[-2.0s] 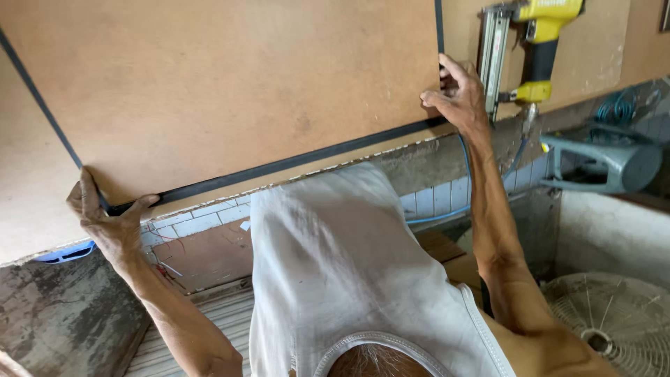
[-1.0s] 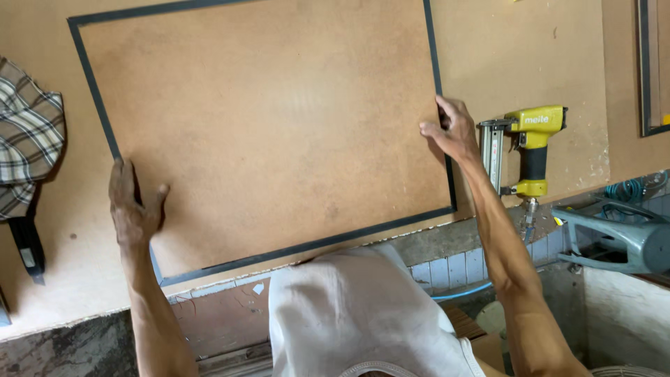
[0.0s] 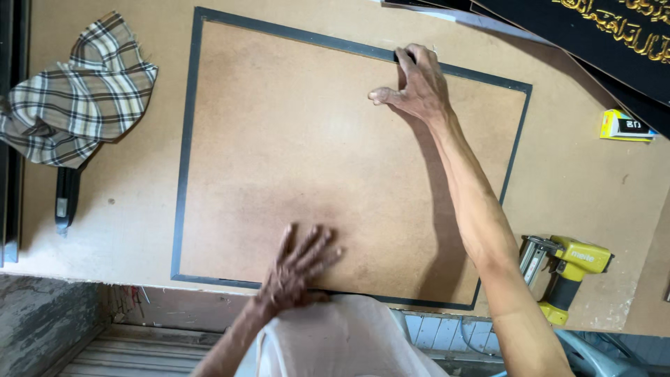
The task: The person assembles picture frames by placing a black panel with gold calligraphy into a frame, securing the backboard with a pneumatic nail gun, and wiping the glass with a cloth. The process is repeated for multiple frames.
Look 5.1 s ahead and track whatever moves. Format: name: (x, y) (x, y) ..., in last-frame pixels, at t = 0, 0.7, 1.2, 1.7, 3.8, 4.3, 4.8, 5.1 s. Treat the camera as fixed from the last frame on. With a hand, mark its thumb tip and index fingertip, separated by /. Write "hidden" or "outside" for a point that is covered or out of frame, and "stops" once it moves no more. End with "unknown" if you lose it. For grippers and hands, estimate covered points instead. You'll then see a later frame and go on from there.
yellow pneumatic nail gun: (565, 272) (565, 272) (565, 272) (554, 272) (526, 305) (528, 274) (556, 233) (555, 193)
left hand: (333, 293)/(339, 246) (338, 299)/(340, 251) (411, 257)/(427, 208) (462, 239)/(480, 213) unknown
right hand: (371, 101)/(400, 52) (340, 96)/(377, 47) (423, 276)/(460, 258) (537, 290)/(544, 278) (530, 330)/(537, 302) (538, 299)/(542, 270) (564, 264)/(573, 237) (563, 227)/(572, 198)

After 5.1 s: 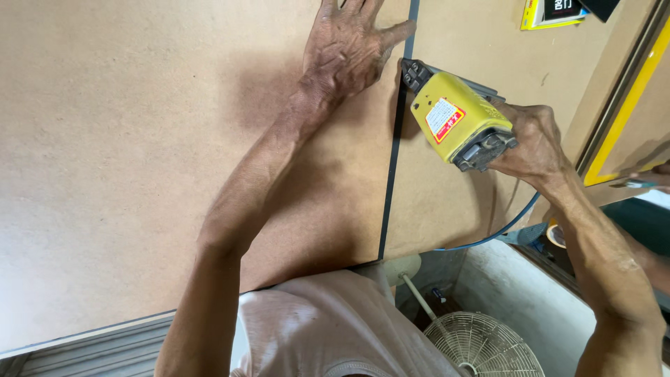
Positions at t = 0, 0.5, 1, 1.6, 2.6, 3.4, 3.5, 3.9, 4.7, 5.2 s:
yellow pneumatic nail gun: (455, 117) (458, 121) (503, 129) (439, 60) (442, 40) (258, 17) (262, 17) (255, 15) outside outside
left hand: (388, 38)/(411, 14) (395, 40)/(415, 21) (319, 5)/outside outside (102, 20)/outside (118, 5)/outside (122, 4)/outside (120, 8)/outside outside outside
right hand: (468, 151)/(478, 113) (469, 154)/(479, 109) (480, 170)/(486, 160) (439, 81)/(443, 55) (441, 69)/(446, 39) (297, 66)/(291, 27) (299, 67)/(294, 28) (293, 64)/(289, 19) outside outside

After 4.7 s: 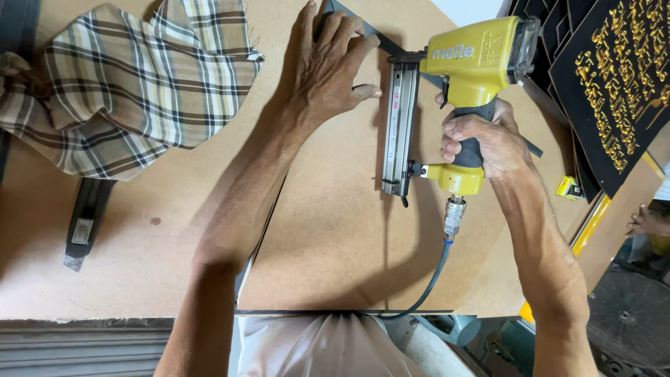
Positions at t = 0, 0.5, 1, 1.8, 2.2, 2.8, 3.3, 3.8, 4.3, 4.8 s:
yellow pneumatic nail gun: (461, 96) (467, 97) (455, 109) (417, 129) (389, 171) (382, 176) (344, 259) (344, 259) (379, 292) (367, 310)
left hand: (376, 98)/(371, 40) (380, 95)/(371, 43) (350, 138)/(315, 71) (331, 172)/(303, 119) (312, 211)/(287, 165) (315, 210)/(289, 164) (278, 268)/(257, 243) (278, 263)/(261, 240) (277, 288)/(262, 247) (284, 278)/(295, 261)
right hand: (453, 128)/(443, 103) (455, 130)/(446, 103) (446, 146)/(437, 116) (411, 170)/(401, 144) (386, 211)/(381, 192) (381, 219)/(371, 195) (346, 298)/(335, 263) (345, 293)/(334, 263) (379, 327)/(376, 304) (361, 346)/(365, 338)

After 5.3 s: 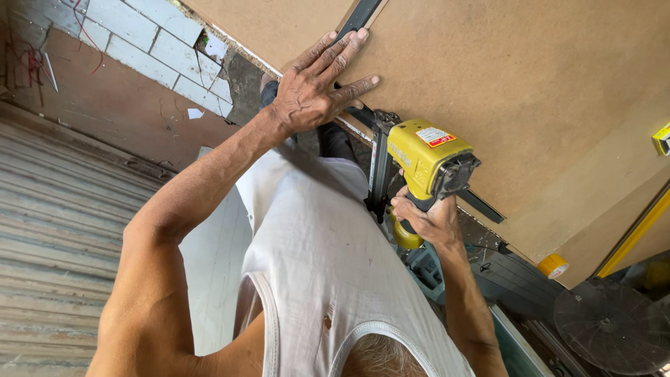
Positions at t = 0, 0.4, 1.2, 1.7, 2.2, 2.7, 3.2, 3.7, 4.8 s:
black picture frame with brown backboard: (508, 63) (508, 63) (508, 63) (508, 63) (508, 63) (508, 63) (508, 63) (508, 63) (461, 112)
yellow pneumatic nail gun: (422, 170) (449, 210) (454, 225) (491, 219) (506, 240) (535, 249) (536, 243) (555, 228) (562, 224)
left hand: (351, 107)/(377, 78) (363, 121)/(385, 85) (414, 171)/(471, 130) (411, 168)/(472, 134) (414, 168)/(472, 135) (460, 192)/(503, 175) (459, 194)/(499, 173) (467, 169)/(502, 140) outside
right hand: (398, 201)/(406, 173) (417, 230)/(423, 221) (420, 250)/(420, 245) (446, 240)/(454, 222) (464, 260)/(472, 244) (496, 261)/(500, 244) (499, 260)/(499, 250) (532, 235)/(533, 218) (450, 206)/(448, 197)

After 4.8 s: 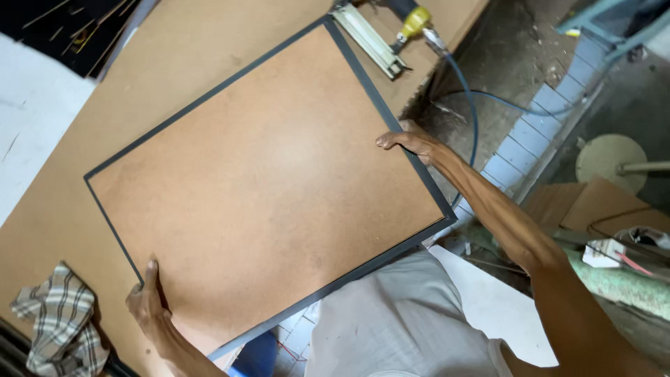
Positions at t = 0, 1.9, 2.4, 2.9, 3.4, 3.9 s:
black picture frame with brown backboard: (267, 188) hidden (512, 36) hidden hidden hidden
left hand: (153, 258)/(159, 289) (468, 99)/(454, 91) (480, 99)/(467, 93) (468, 108)/(464, 100) (598, 55)/(593, 38) (453, 305)/(408, 261)

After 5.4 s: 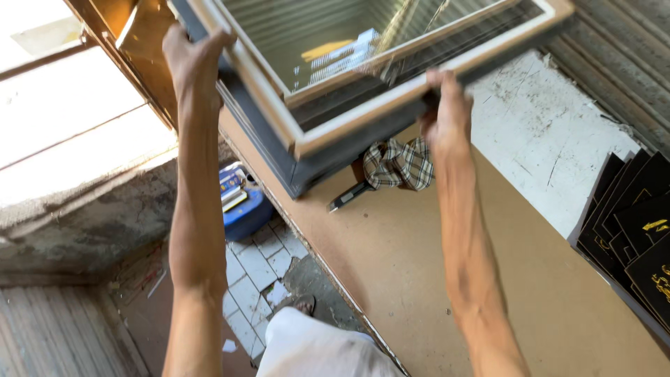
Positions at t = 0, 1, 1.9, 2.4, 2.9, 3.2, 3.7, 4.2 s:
black picture frame with glass and white liner: (351, 42) (498, 312) (521, 320) (489, 329) (476, 318) (469, 312) (470, 307) (476, 320)
plaid cloth: (398, 164) (398, 164) (512, 304) outside (406, 283) (396, 275) outside (587, 371)
left hand: (227, 38)/(215, 29) (403, 243)/(422, 201) (472, 323)/(491, 314) (418, 233)/(423, 214) unknown
right hand: (434, 75)/(434, 77) outside outside outside (373, 307)/(375, 296) (367, 297)/(374, 297) outside (542, 368)/(574, 358)

